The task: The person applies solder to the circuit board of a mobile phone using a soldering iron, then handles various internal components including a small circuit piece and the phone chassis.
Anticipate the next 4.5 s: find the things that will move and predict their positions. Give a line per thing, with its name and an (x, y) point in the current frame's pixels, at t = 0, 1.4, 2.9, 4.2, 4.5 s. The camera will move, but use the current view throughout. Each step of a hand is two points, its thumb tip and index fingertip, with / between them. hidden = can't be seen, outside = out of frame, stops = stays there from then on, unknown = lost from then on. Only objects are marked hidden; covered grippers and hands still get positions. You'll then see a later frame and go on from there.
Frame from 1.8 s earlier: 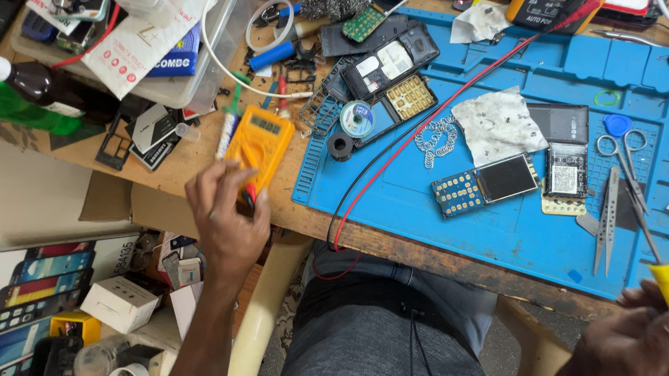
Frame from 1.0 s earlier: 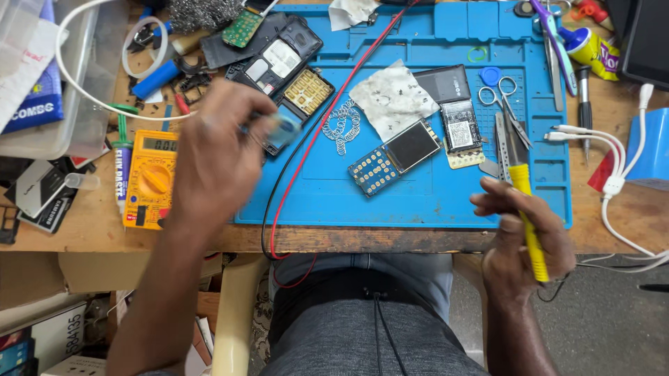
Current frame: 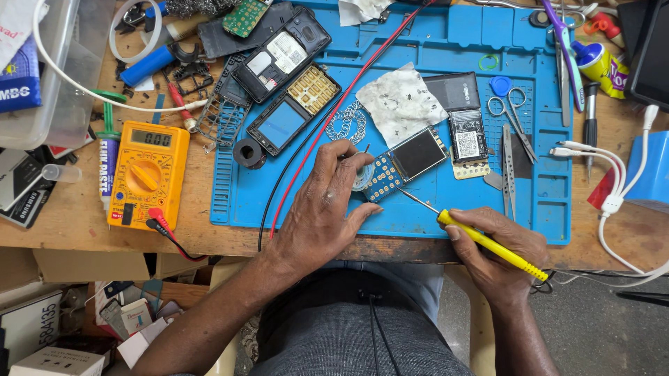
small blue solder wick spool: (362, 174) (366, 188) (377, 204) stops
left hand: (380, 215)/(368, 156) (373, 210)/(373, 171) (378, 224)/(388, 202) stops

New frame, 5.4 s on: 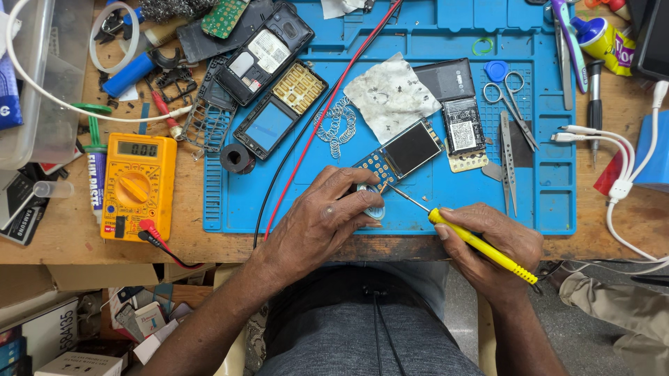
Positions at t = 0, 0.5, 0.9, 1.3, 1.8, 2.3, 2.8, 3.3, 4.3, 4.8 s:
yellow soldering iron: (463, 233) (479, 230) (460, 238) (456, 236) (467, 234) (458, 237) stops
small blue solder wick spool: (370, 203) (362, 199) (362, 201) (360, 197) (356, 191) (363, 203) stops
left hand: (375, 225)/(378, 204) (366, 222)/(369, 203) (366, 222)/(368, 204) (364, 216)/(367, 200) (360, 209)/(362, 192) (368, 222)/(370, 206) (369, 224)/(370, 208) (368, 224)/(370, 208) (361, 220)/(372, 199) (361, 221)/(372, 198)
right hand: (438, 222)/(445, 207) (460, 221)/(466, 206) (434, 230)/(441, 212) (430, 228)/(438, 210) (444, 225)/(452, 206) (432, 230)/(441, 211) stops

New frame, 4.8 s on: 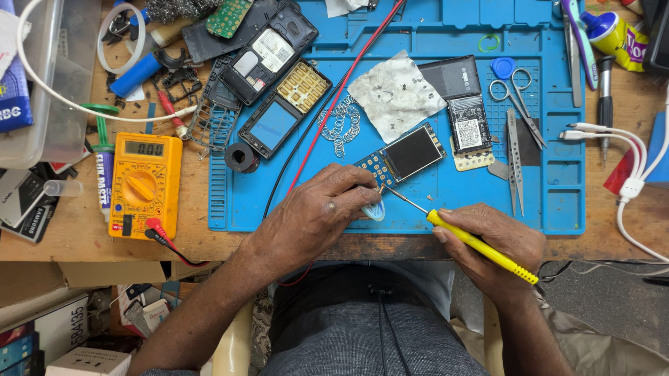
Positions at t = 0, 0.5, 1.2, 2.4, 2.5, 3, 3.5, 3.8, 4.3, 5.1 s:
left hand: (366, 219)/(377, 196) (365, 216)/(377, 195) (366, 217)/(378, 195) (365, 218)/(377, 195) (365, 219)/(377, 196) (366, 215)/(376, 198) (367, 215)/(376, 203) (365, 213)/(377, 203) (362, 213)/(377, 202) (357, 207)/(378, 198)

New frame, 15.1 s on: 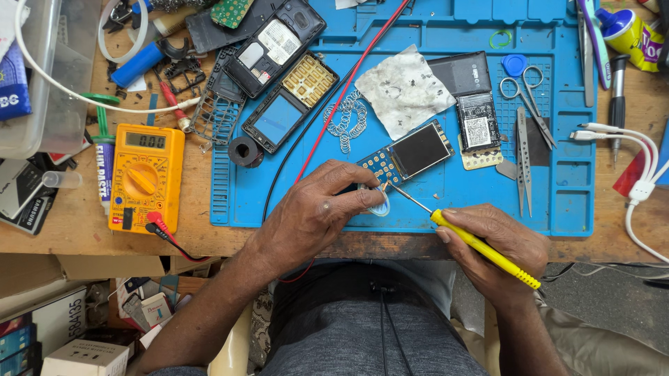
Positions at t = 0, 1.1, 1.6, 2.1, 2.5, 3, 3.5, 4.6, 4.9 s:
yellow soldering iron: (465, 235) (495, 236) (426, 223) (432, 174) (414, 183) (417, 202) (413, 202) (412, 203) (472, 200)
small blue solder wick spool: (376, 201) (357, 176) (231, 181) (240, 180) (242, 180) (245, 182) (248, 182) (250, 183) (258, 188)
blue phone circuit board with screen: (406, 159) (406, 159) (406, 159) (406, 159) (400, 180) (398, 175) stops
left hand: (365, 210)/(381, 197) (349, 190)/(358, 170) (247, 187)/(230, 175) (253, 191)/(241, 176) (256, 192)/(242, 176) (257, 193)/(244, 178) (262, 195)/(248, 180) (263, 196)/(250, 181) (268, 194)/(260, 180)
right hand: (439, 226)/(447, 209) (474, 223)/(483, 210) (403, 213)/(408, 195) (405, 181)/(398, 153) (396, 202)/(388, 164) (390, 200)/(388, 175) (385, 201)/(386, 176) (388, 201)/(386, 177) (450, 192)/(449, 181)

